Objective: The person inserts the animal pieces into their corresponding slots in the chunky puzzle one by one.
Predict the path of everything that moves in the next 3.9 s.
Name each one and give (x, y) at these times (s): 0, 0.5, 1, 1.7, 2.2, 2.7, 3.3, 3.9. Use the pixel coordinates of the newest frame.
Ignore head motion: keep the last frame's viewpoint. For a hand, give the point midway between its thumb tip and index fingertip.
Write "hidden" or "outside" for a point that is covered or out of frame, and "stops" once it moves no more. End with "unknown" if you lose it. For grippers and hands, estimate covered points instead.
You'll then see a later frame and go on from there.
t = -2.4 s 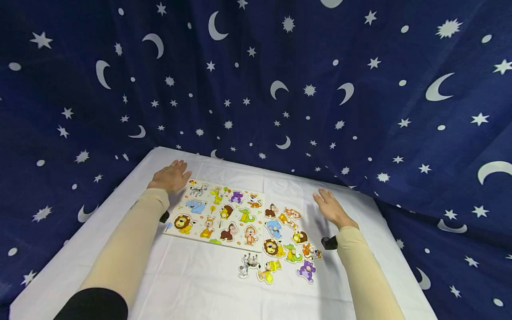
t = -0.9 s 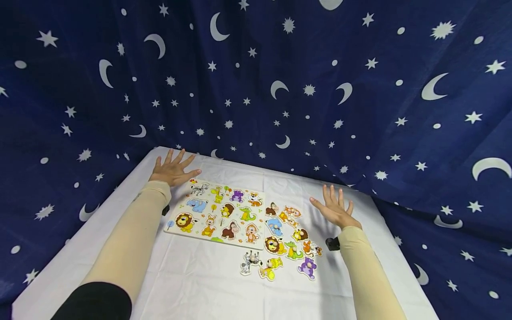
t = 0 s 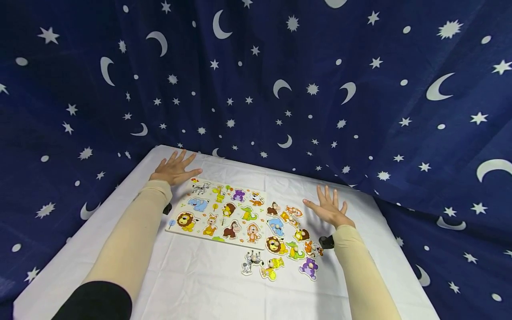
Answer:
left hand: (200, 162) (201, 165) (199, 174) (194, 183) (193, 186) (192, 190) stops
right hand: (319, 194) (314, 194) (310, 197) (308, 203) (305, 207) (303, 210) stops

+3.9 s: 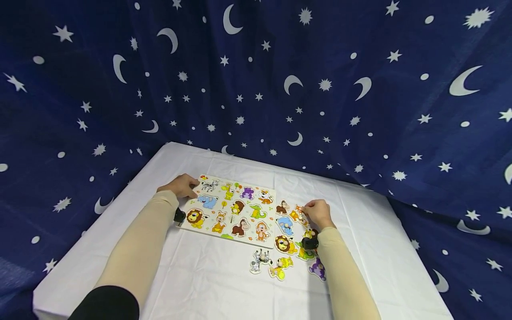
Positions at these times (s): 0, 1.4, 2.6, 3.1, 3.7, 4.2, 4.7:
right hand: (310, 211) (308, 213) (309, 210) (308, 210) (305, 208) (302, 208) (299, 208)

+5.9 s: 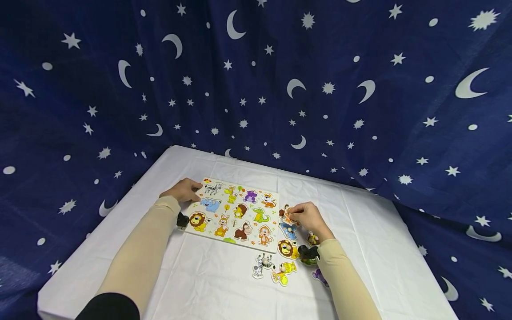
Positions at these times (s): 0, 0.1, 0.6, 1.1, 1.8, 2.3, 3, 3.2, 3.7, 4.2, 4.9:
light orange monkey puzzle piece: (289, 217) (288, 217) (285, 218) (282, 220) (276, 222) (273, 226) (268, 230) (267, 231) (265, 234) stops
right hand: (294, 217) (294, 217) (291, 220) (287, 221) (280, 225) (277, 229) (273, 230) (272, 232) (271, 236) (269, 238) (268, 240)

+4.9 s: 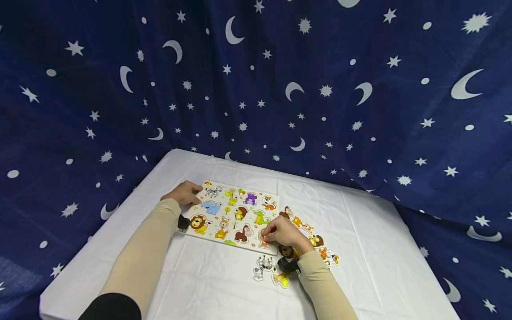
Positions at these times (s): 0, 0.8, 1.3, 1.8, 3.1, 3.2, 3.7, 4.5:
right hand: (268, 241) (268, 242) (268, 241) (271, 238) (290, 215) stops

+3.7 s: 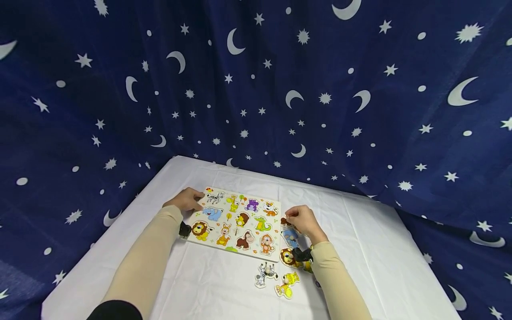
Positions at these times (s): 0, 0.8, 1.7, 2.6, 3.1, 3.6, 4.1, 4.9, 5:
dark brown gorilla puzzle piece: (286, 220) (286, 220) (286, 220) (287, 219) (287, 220) (283, 218) (278, 220) (272, 222) (270, 223)
right hand: (293, 219) (294, 220) (294, 222) (295, 221) (295, 220) (292, 220) (286, 223) (279, 225) (278, 226)

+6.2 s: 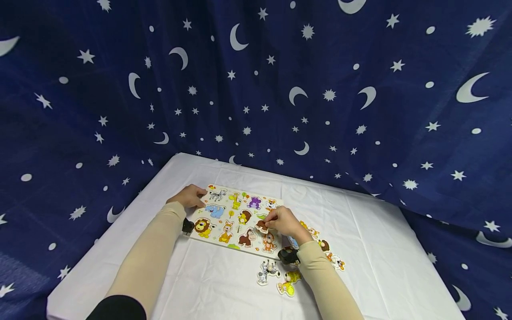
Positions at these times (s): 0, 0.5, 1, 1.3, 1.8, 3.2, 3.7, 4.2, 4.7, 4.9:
dark brown gorilla puzzle piece: (262, 226) (261, 229) (259, 230) (258, 231) (255, 233) (248, 238) stops
right hand: (270, 227) (269, 229) (266, 231) (265, 232) (262, 233) (254, 238) stops

